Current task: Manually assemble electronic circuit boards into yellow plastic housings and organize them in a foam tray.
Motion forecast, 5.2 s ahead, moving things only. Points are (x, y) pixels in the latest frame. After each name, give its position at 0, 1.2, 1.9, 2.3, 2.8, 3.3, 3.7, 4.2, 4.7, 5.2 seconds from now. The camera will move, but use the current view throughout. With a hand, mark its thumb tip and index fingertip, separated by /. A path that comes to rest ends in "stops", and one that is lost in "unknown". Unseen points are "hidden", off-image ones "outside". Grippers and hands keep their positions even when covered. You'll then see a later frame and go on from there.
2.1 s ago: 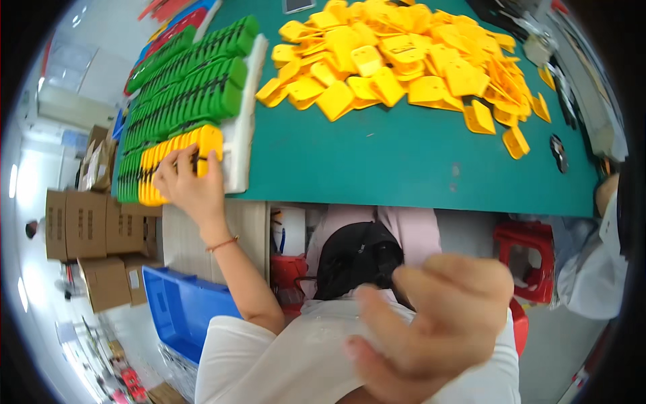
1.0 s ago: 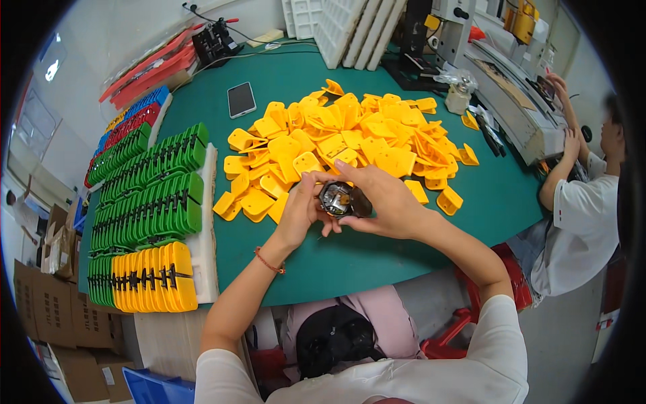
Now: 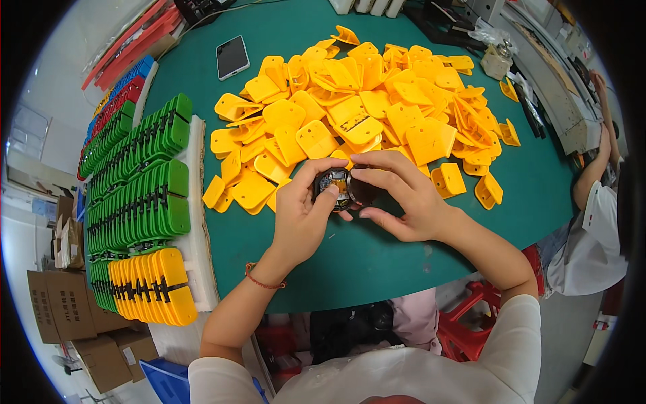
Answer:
round black electronic watch case: (337, 189) (353, 186) (355, 189) (356, 188) (356, 189) (368, 203) (371, 211) (373, 215) (373, 218) (355, 197)
left hand: (335, 187)/(345, 163) (331, 196)/(346, 158) (332, 197)/(346, 156) (333, 198)/(346, 158) (353, 201)/(347, 160) (354, 206)/(357, 195) (355, 213)/(359, 205) (357, 215)/(363, 207) (360, 221)/(364, 211) (358, 215)/(347, 187)
right hand: (369, 212)/(360, 176) (368, 211)/(361, 184) (371, 208)/(358, 183) (372, 207)/(358, 184) (370, 212)/(358, 189) (371, 217)/(370, 192) (373, 225)/(368, 203) (369, 229)/(369, 208) (370, 229)/(373, 212) (369, 223)/(376, 186)

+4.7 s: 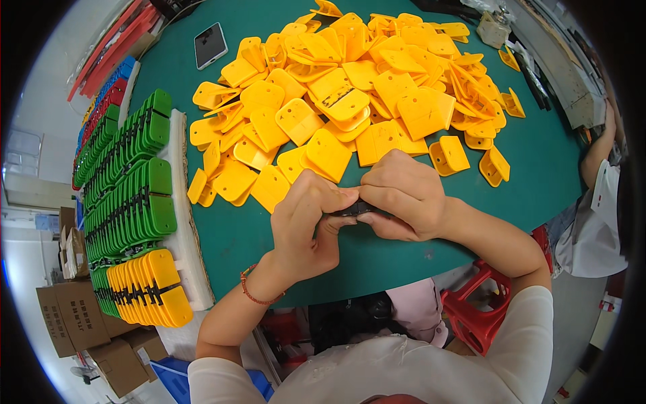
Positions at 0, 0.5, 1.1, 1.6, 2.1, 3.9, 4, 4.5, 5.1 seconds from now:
round black electronic watch case: (353, 209) (333, 181) (288, 158) (284, 153) (293, 151) (310, 164) (309, 166) (345, 175) (120, 312)
yellow plastic clip housing: hidden hidden (329, 156) (345, 185) (363, 161) (309, 190) (309, 191) (332, 204) (127, 333)
yellow plastic clip housing: hidden hidden hidden hidden hidden (358, 142) (356, 148) (371, 147) (112, 281)
left hand: (351, 206)/(353, 196) (349, 199)/(333, 169) (293, 173)/(276, 124) (293, 168)/(265, 143) (298, 157)/(279, 142) (318, 185)/(292, 145) (319, 186)/(293, 146) (272, 153)/(340, 125) (138, 299)/(102, 281)
right hand: (362, 215)/(364, 196) (361, 208)/(365, 167) (367, 186)/(334, 173) (356, 190)/(336, 170) (371, 170)/(382, 149) (372, 143)/(384, 129) (369, 146)/(383, 135) (379, 168)/(382, 128) (378, 227)/(360, 101)

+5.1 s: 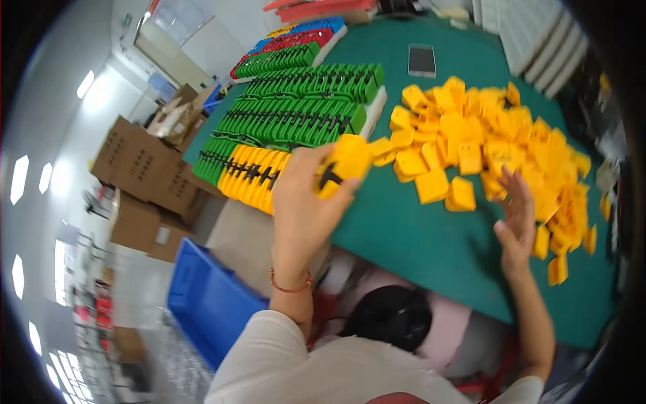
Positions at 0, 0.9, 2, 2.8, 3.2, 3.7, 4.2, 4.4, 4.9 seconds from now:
round black electronic watch case: (329, 177) (312, 183) (339, 203) (333, 193) (312, 180) (289, 166) (284, 150) (272, 154) (272, 154)
yellow plastic clip housing: (325, 192) (310, 206) (333, 224) (328, 213) (310, 198) (290, 180) (281, 164) (269, 168) (269, 168)
yellow plastic clip housing: (349, 157) (322, 170) (344, 184) (337, 175) (317, 165) (296, 156) (290, 142) (278, 144) (278, 144)
foam tray loaded with green and yellow clips: (298, 132) (298, 132) (290, 146) (288, 136) (278, 135) (270, 134) (268, 116) (256, 119) (256, 119)
left hand: (350, 180)/(333, 150) (223, 244)/(175, 213) (183, 164)/(203, 165) (183, 170)/(206, 169) (193, 188)/(205, 188) (220, 180)/(230, 172) (217, 169)/(228, 161) (186, 170)/(183, 168) (295, 96)/(266, 74)
right hand: (500, 226)/(516, 173) (488, 303)/(503, 266) (371, 207)/(363, 155) (365, 195)/(357, 147) (344, 185)/(339, 144) (323, 170)/(316, 137) (308, 150)/(302, 125) (340, 116)/(344, 81) (550, 68)/(556, 69)

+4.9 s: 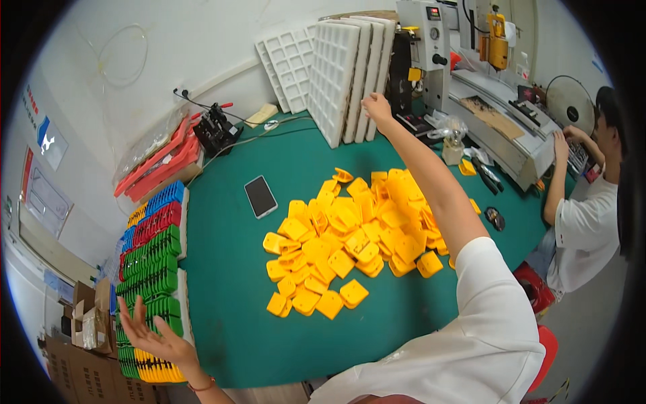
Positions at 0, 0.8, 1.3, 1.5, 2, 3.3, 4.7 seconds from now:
white foam tray with square pockets: (332, 83) (326, 79) (240, 220) (231, 290) (164, 308) (223, 317) (230, 319)
pile of yellow plastic clip housings: (358, 234) (358, 234) (358, 234) (358, 234) (359, 227) (380, 214) (373, 226)
left hand: (150, 320)/(120, 311) (172, 355)/(163, 335) (235, 378)/(203, 353) (260, 379)/(238, 359) (214, 379)/(193, 380) (235, 387)/(228, 378) (248, 403)/(238, 376)
right hand: (361, 101)/(368, 95) (332, 91)/(342, 92) (293, 157)/(296, 168) (270, 212)/(278, 225) (256, 293)/(248, 267) (292, 247)/(292, 232) (492, 292)/(515, 257)

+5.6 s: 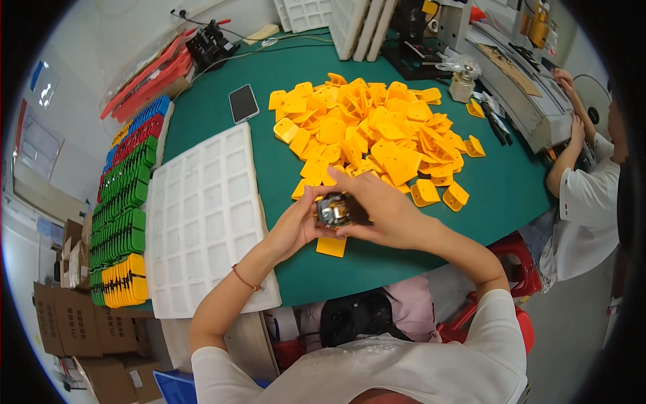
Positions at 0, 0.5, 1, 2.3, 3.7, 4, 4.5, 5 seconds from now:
round black electronic watch case: (338, 210) (326, 216) (333, 215) (338, 225) (342, 239) stops
left hand: (307, 185)/(339, 191) (297, 192)/(323, 195) (304, 200)/(325, 187) (320, 221)/(329, 190) (329, 241)/(334, 223) (326, 244)/(333, 226) (326, 244)/(333, 227) (329, 243)/(336, 222)
right hand: (349, 230)/(336, 171) (345, 232)/(332, 194) (344, 227)/(337, 199) (346, 233)/(333, 213) (344, 238)/(345, 219) stops

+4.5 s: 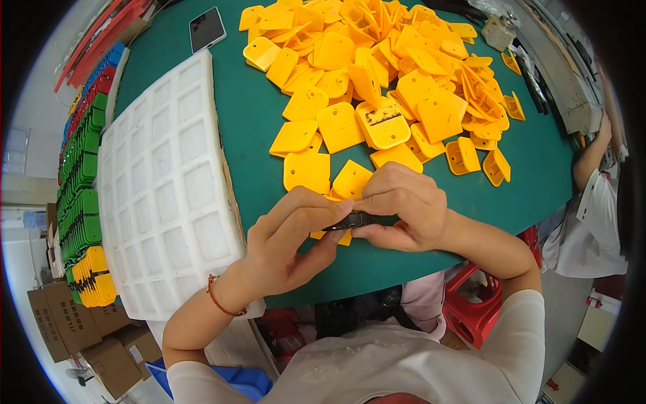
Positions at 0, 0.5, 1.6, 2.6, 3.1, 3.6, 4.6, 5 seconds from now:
round black electronic watch case: (349, 220) (348, 214) (274, 162) (288, 160) (314, 183) (326, 199) (327, 208) (159, 113)
yellow plastic clip housing: (334, 233) (334, 233) (339, 180) (320, 182) (297, 214) (316, 226) (318, 238) (154, 138)
yellow plastic clip housing: (351, 179) (351, 179) (351, 179) (365, 185) (386, 148) (355, 182) (358, 185) (174, 87)
left hand: (328, 231)/(343, 209) (333, 228)/(347, 201) (274, 177)/(264, 145) (285, 172)/(275, 131) (311, 196)/(307, 153) (346, 222)/(326, 168) (339, 220)/(322, 181) (165, 119)/(154, 104)
right hand: (354, 233)/(365, 208) (356, 226)/(364, 203) (366, 196)/(370, 174) (347, 214)/(361, 169) (371, 164)/(384, 131) (379, 158)/(369, 174) (385, 170)/(363, 159) (400, 179)/(370, 132)

